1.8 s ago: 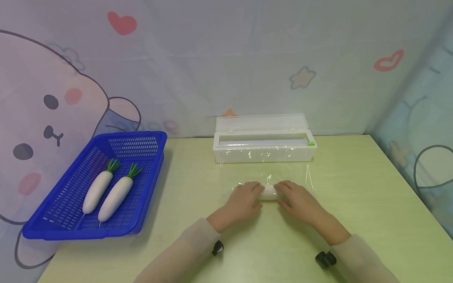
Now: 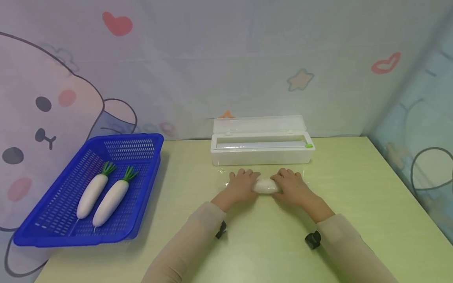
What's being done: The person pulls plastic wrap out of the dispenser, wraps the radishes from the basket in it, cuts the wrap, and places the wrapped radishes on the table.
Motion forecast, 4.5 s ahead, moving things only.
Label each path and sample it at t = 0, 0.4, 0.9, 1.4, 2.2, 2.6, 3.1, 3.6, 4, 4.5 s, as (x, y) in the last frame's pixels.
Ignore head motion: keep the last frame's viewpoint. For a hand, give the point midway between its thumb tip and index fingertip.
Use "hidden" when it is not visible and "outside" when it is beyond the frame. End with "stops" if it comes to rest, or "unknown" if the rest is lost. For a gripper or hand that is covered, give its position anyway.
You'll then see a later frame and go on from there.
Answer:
white radish with green leaves: (266, 186) (265, 182) (265, 179) (265, 176) (266, 169) (267, 166) (269, 166) (277, 164) (268, 160) (268, 160)
clear plastic wrap sheet: (264, 177) (264, 174) (263, 170) (264, 168) (266, 164) (266, 161) (269, 160) (278, 158) (268, 155) (268, 155)
left hand: (254, 181) (253, 180) (251, 179) (252, 171) (251, 169) (251, 168) (251, 168) (260, 165) (285, 147) (302, 143)
right hand: (268, 183) (268, 180) (268, 177) (268, 175) (268, 170) (269, 168) (268, 168) (275, 162) (296, 143) (302, 145)

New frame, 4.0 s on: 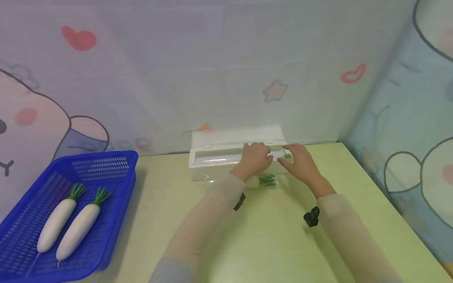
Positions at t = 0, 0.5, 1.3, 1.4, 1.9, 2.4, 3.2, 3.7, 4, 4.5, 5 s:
green sliding cutter tab: (287, 156) (291, 156) hidden hidden hidden (282, 155) (249, 157) (215, 160) (199, 161) (194, 162) (194, 162)
left hand: (265, 156) (281, 151) (283, 156) (282, 156) (281, 155) (280, 155) (250, 156) (216, 159) (201, 161) (196, 162) (194, 160)

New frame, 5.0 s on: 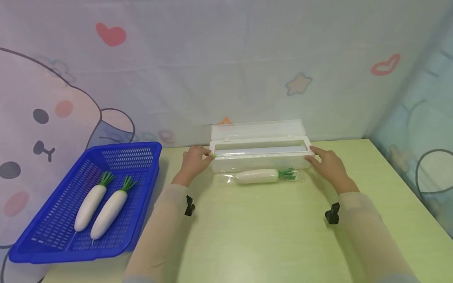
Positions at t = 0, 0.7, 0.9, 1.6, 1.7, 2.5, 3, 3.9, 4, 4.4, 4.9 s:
left hand: (213, 153) (220, 156) (220, 157) (220, 159) (220, 160) (221, 171) (221, 175) (225, 175) (225, 176) (224, 170) (229, 171)
right hand: (302, 151) (296, 153) (296, 153) (298, 156) (298, 158) (300, 172) (301, 178) (294, 178) (293, 178) (296, 175) (293, 170)

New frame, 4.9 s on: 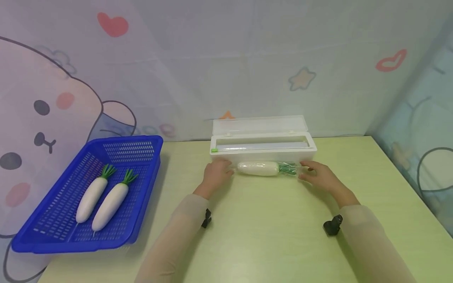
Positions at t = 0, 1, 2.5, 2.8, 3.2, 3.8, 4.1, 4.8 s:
white radish with green leaves: (262, 168) (260, 175) (238, 188) (223, 191) (187, 202) (159, 207) (157, 210) (154, 211)
clear plastic wrap sheet: (264, 168) (262, 175) (240, 190) (225, 190) (188, 200) (159, 206) (157, 210) (154, 213)
left hand: (230, 167) (229, 172) (205, 175) (189, 200) (164, 228) (144, 236) (143, 240) (145, 244)
right hand: (294, 167) (289, 174) (270, 207) (258, 182) (213, 169) (180, 171) (177, 175) (184, 172)

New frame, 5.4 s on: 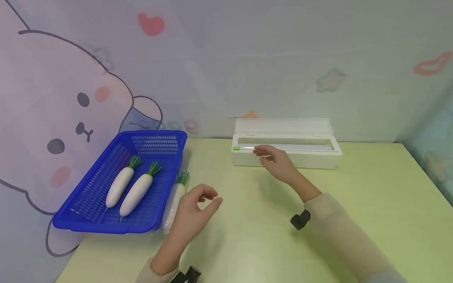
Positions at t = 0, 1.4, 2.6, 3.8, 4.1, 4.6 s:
left hand: (218, 194) (243, 144) (243, 144) (244, 134) (245, 130) (245, 125)
right hand: (254, 153) (320, 144) (321, 145) (321, 136) (322, 132) (325, 128)

